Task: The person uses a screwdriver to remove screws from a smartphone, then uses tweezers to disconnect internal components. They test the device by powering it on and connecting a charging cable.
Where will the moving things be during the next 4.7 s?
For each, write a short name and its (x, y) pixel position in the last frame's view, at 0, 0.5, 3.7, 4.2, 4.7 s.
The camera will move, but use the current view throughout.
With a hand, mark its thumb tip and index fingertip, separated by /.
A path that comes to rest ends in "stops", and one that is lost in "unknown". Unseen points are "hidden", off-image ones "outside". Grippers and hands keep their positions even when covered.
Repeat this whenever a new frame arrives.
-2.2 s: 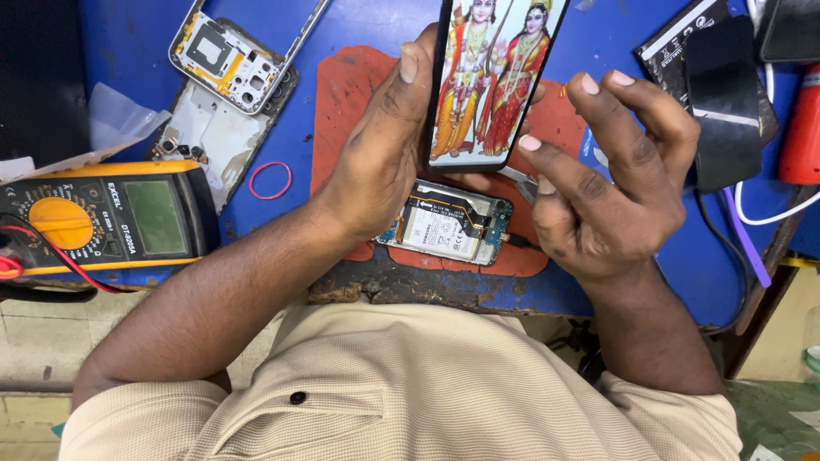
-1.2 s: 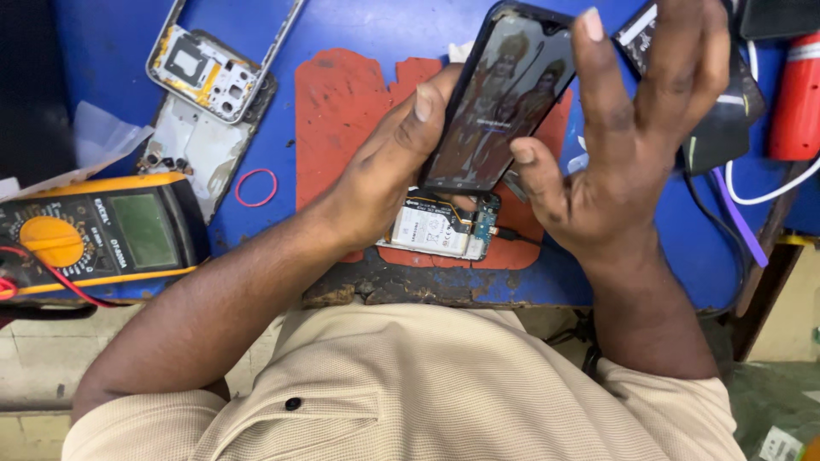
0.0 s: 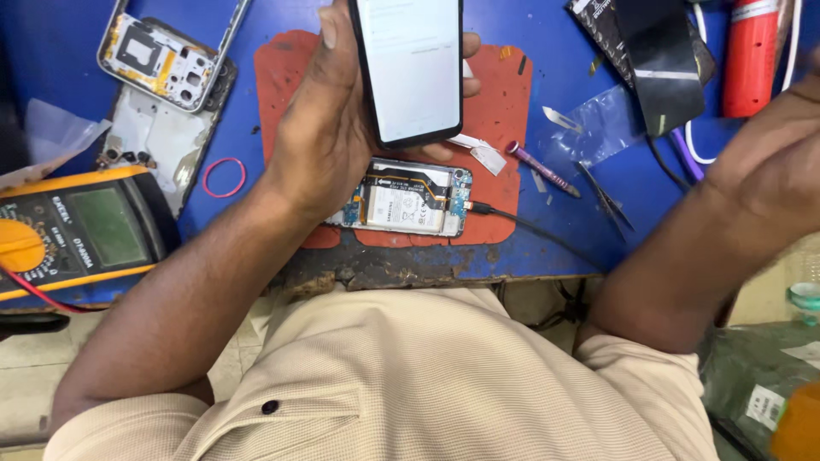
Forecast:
black smartphone: (410, 45) (435, 44) (499, 79) stops
left hand: (318, 29)/(440, 0) (364, 12)/(444, 1) unknown
right hand: outside (525, 183)/(535, 171) (505, 149)/(497, 83) (508, 147)/(501, 79) (503, 146)/(493, 80)

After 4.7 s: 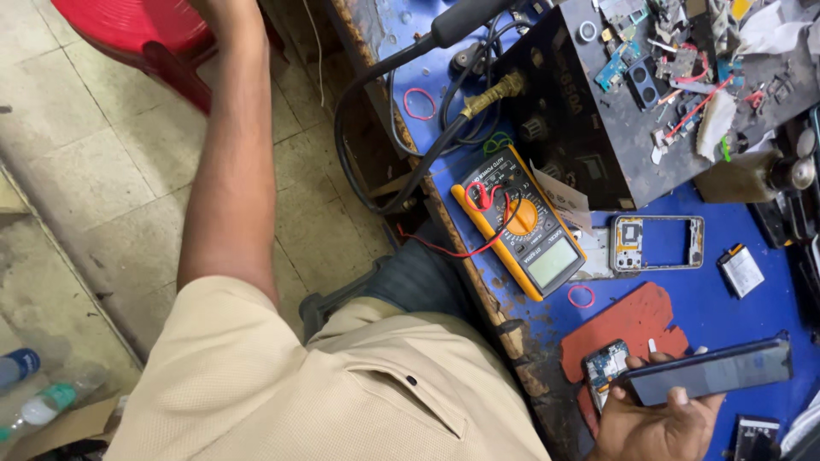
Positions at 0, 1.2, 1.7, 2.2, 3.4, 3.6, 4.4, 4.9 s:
black smartphone: (709, 371) (694, 282) (673, 266) (680, 270) (697, 240) (681, 213) (663, 183) (665, 169)
white charging cable: hidden (464, 147) (465, 157) (463, 153) (454, 148) (460, 146) (448, 136) (445, 142)
left hand: outside (633, 317)/(630, 300) (633, 305)/(626, 291) (621, 299)/(629, 278) (632, 274)/(631, 236) (627, 278)/(631, 247) (580, 248)/(617, 237) (578, 226)/(619, 215)
right hand: (674, 393)/(692, 361) (682, 305)/(678, 274) (668, 288)/(657, 270) (671, 291)/(663, 265) (680, 265)/(698, 232) (683, 231)/(704, 208) (682, 213)/(701, 182) (695, 235)/(722, 209)

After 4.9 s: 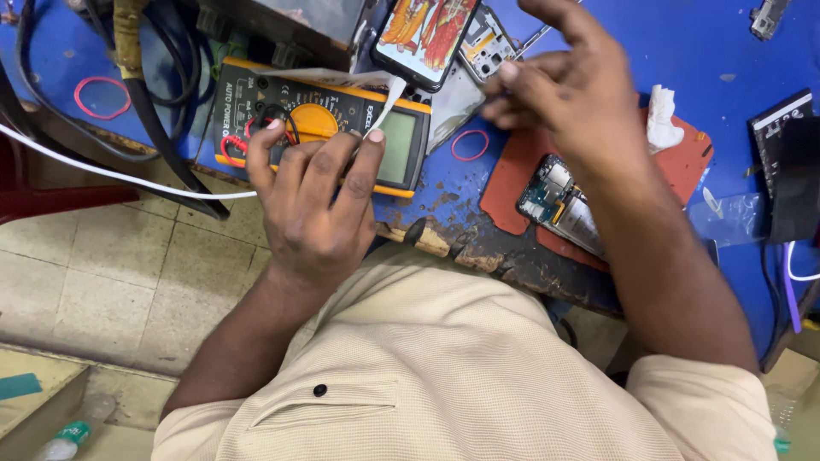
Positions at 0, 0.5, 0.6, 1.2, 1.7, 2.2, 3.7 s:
white charging cable: (186, 193) (230, 204) stops
silver phone mid-frame: (515, 28) (515, 28) (515, 28) (515, 28) (513, 49) (554, 58) (744, 248)
left hand: (359, 171)/(374, 136) (504, 246)/(515, 232) (508, 242)/(521, 226) (508, 236)/(518, 215) (508, 238)/(514, 215) (502, 238)/(512, 216) (536, 241)/(557, 208)
right hand: (508, 66)/(527, 4) (644, 180)/(668, 197) (638, 190)/(660, 205) (623, 119)/(640, 101) (580, 46)/(559, 22) (629, 59)/(601, 34) outside/(805, 259)

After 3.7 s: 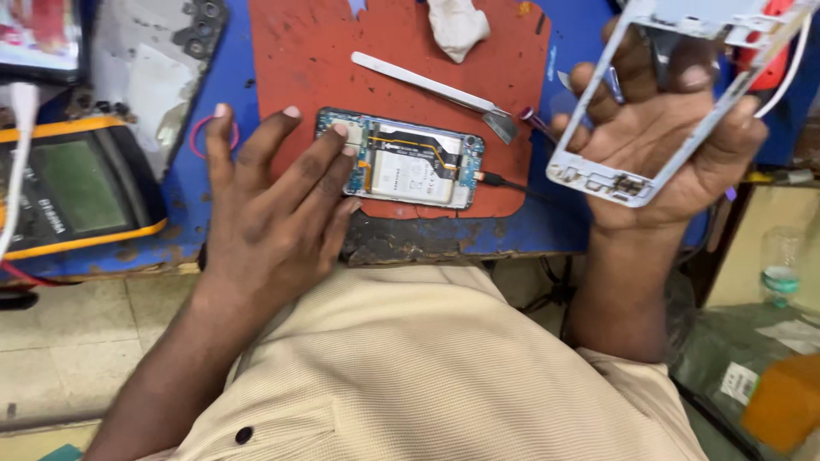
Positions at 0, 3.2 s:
grey phone back cover: (156, 77) (329, 20)
left hand: (346, 200)/(346, 154) (235, 60)/(236, 51)
right hand: (764, 114)/(685, 98) (442, 41)/outside

